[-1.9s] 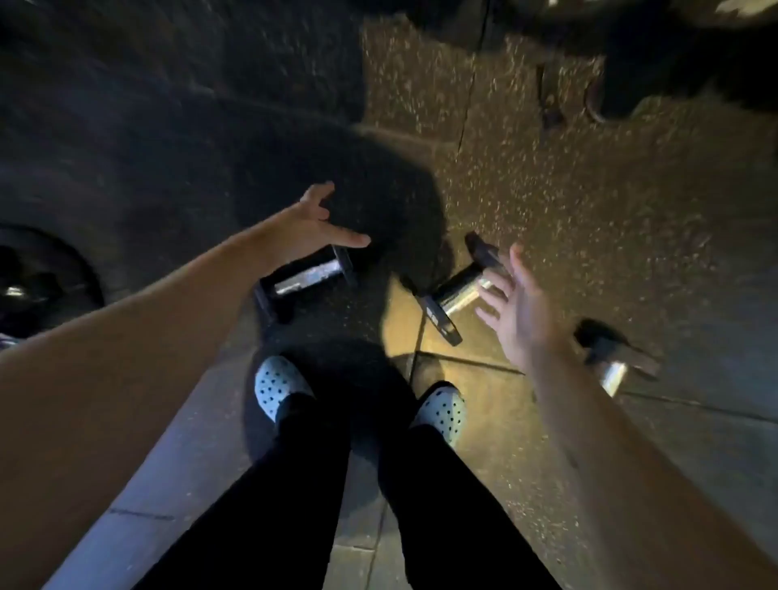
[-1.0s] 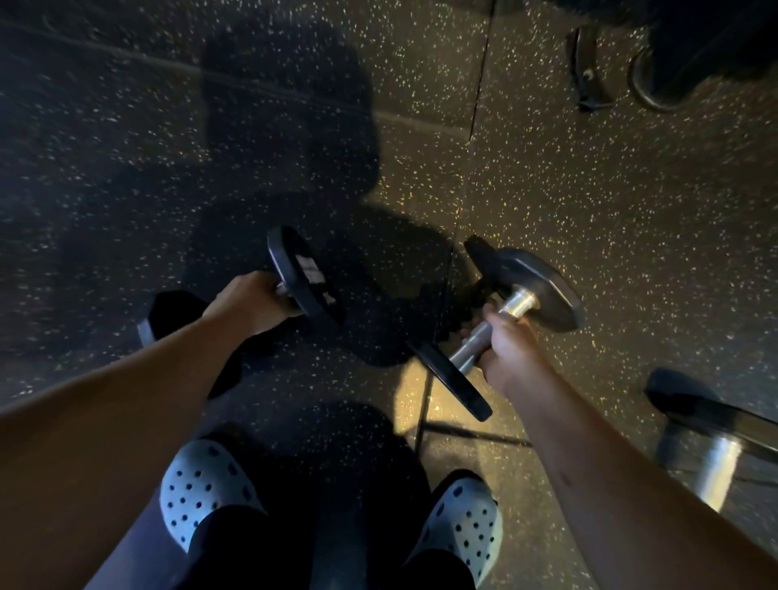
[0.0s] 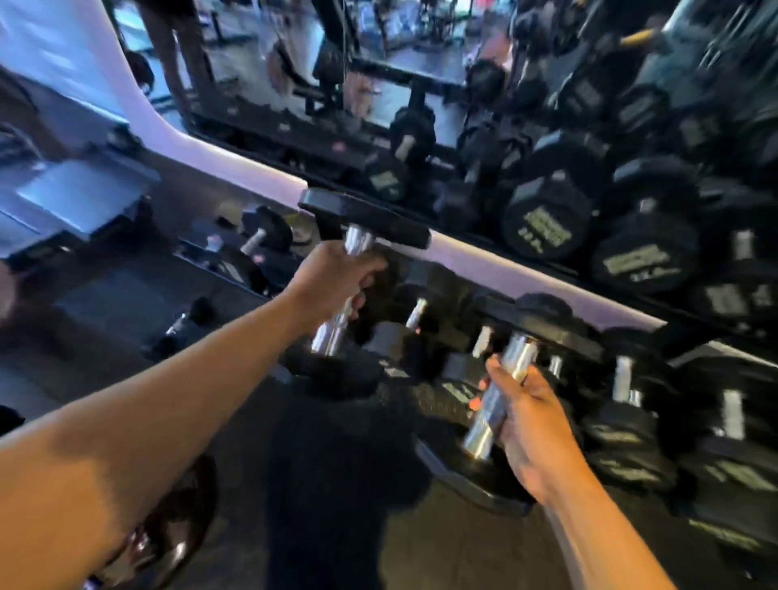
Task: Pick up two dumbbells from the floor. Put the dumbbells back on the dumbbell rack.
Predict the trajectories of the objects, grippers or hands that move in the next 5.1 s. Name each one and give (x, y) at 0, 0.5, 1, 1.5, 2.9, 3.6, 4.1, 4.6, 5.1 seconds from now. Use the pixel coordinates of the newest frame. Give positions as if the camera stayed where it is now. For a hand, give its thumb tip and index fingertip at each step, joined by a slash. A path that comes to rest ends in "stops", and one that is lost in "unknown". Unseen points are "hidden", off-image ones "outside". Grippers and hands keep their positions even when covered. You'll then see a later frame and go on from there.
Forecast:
thin-plate black dumbbell: (343, 292) (224, 122) (184, 43) outside (224, 79) (229, 101) (229, 100) (229, 96) (228, 43)
thin-plate black dumbbell: (501, 397) (388, 175) (315, 92) (262, 38) (276, 102) (283, 118) (283, 119) (282, 114) (267, 77)
left hand: (383, 265)/(369, 277) (275, 102)/(269, 125) (225, 15)/(213, 45) outside (242, 83)/(238, 80) (247, 102)/(243, 110) (246, 104)/(240, 108) (244, 96)/(240, 104) (282, 35)/(285, 46)
right hand: (488, 363)/(490, 363) (383, 145)/(389, 152) (310, 77)/(315, 80) (262, 31)/(264, 31) (273, 95)/(278, 99) (281, 111)/(283, 117) (279, 112)/(284, 120) (280, 104)/(289, 120) (311, 50)/(308, 56)

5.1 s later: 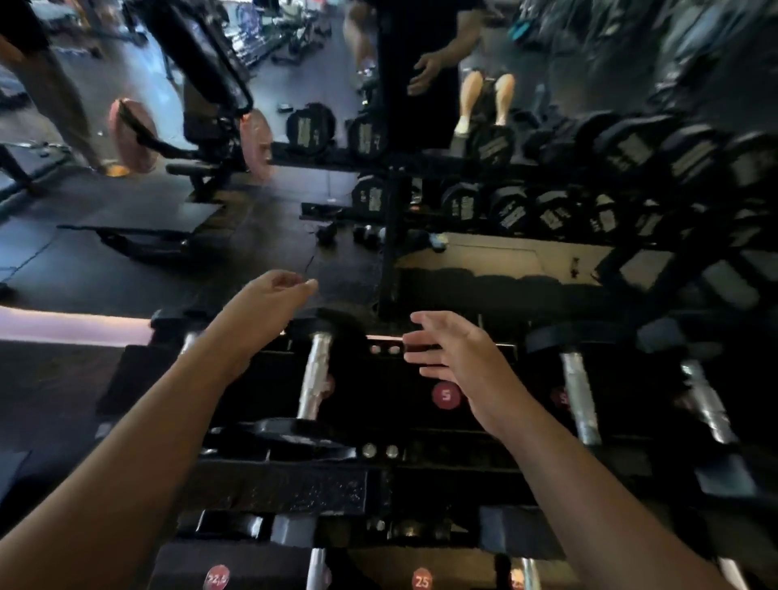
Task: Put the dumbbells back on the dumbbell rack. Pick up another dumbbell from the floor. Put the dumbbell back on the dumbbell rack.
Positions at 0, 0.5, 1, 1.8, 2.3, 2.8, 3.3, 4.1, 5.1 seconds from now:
left hand: (319, 279)/(311, 281) outside unknown
right hand: (424, 314)/(410, 318) outside unknown

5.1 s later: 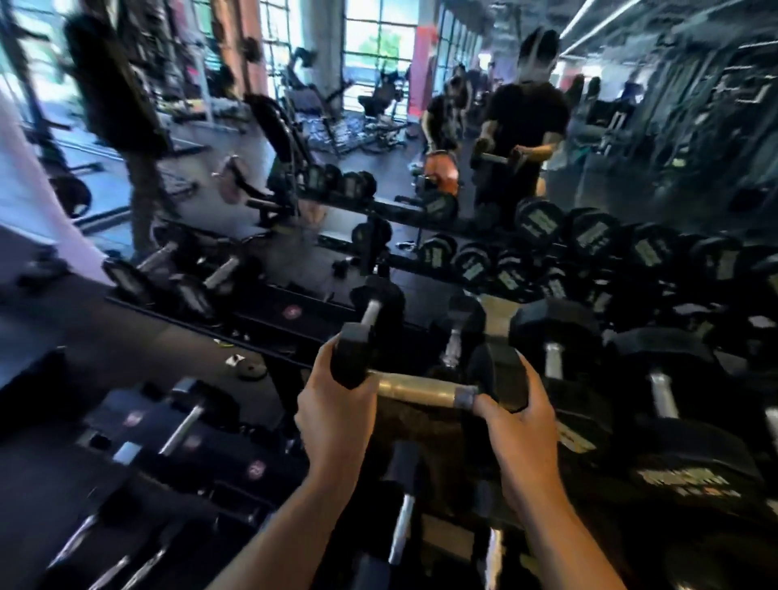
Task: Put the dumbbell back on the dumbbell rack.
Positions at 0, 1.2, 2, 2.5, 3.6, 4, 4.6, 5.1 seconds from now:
black hex dumbbell: (423, 391) (277, 278) (287, 294) (292, 294) (286, 309) stops
left hand: (371, 372)/(348, 336) (259, 290)/(227, 291) (278, 307)/(245, 316) (274, 296)/(247, 317) (210, 242)/(181, 260) (161, 218)/(127, 241) (116, 236)/(86, 267) (134, 254)/(126, 275)
right hand: (469, 395)/(499, 351) (302, 259)/(291, 236) (306, 273)/(290, 261) (308, 275)/(298, 264) (245, 239)/(251, 231) (194, 219)/(200, 209) (165, 217)/(173, 210) (169, 234)/(177, 230)

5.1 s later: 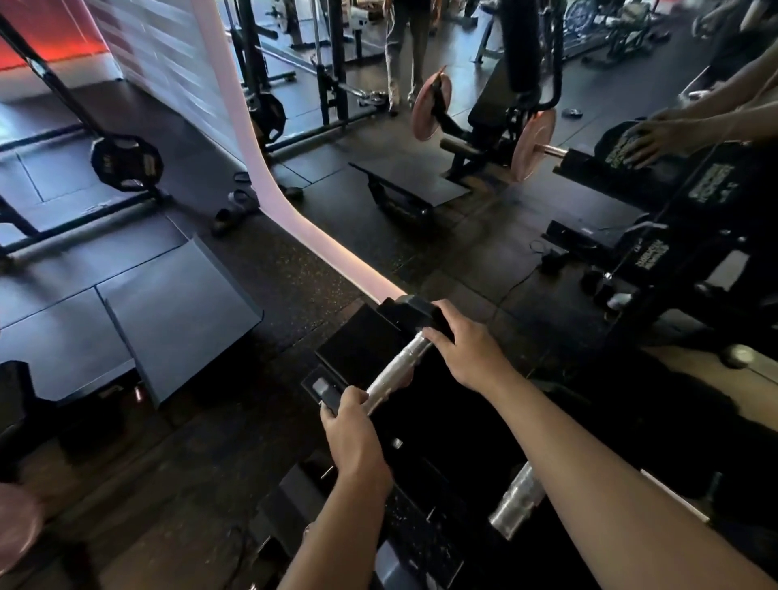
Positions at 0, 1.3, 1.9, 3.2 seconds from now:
thin-plate black dumbbell: (520, 499) (520, 499) (545, 488) (586, 538)
left hand: (367, 387)/(340, 390) (415, 396)/(349, 435) (536, 537)/(455, 497) outside
right hand: (427, 328)/(433, 305) (508, 354)/(509, 324) (585, 437)/(583, 398) outside

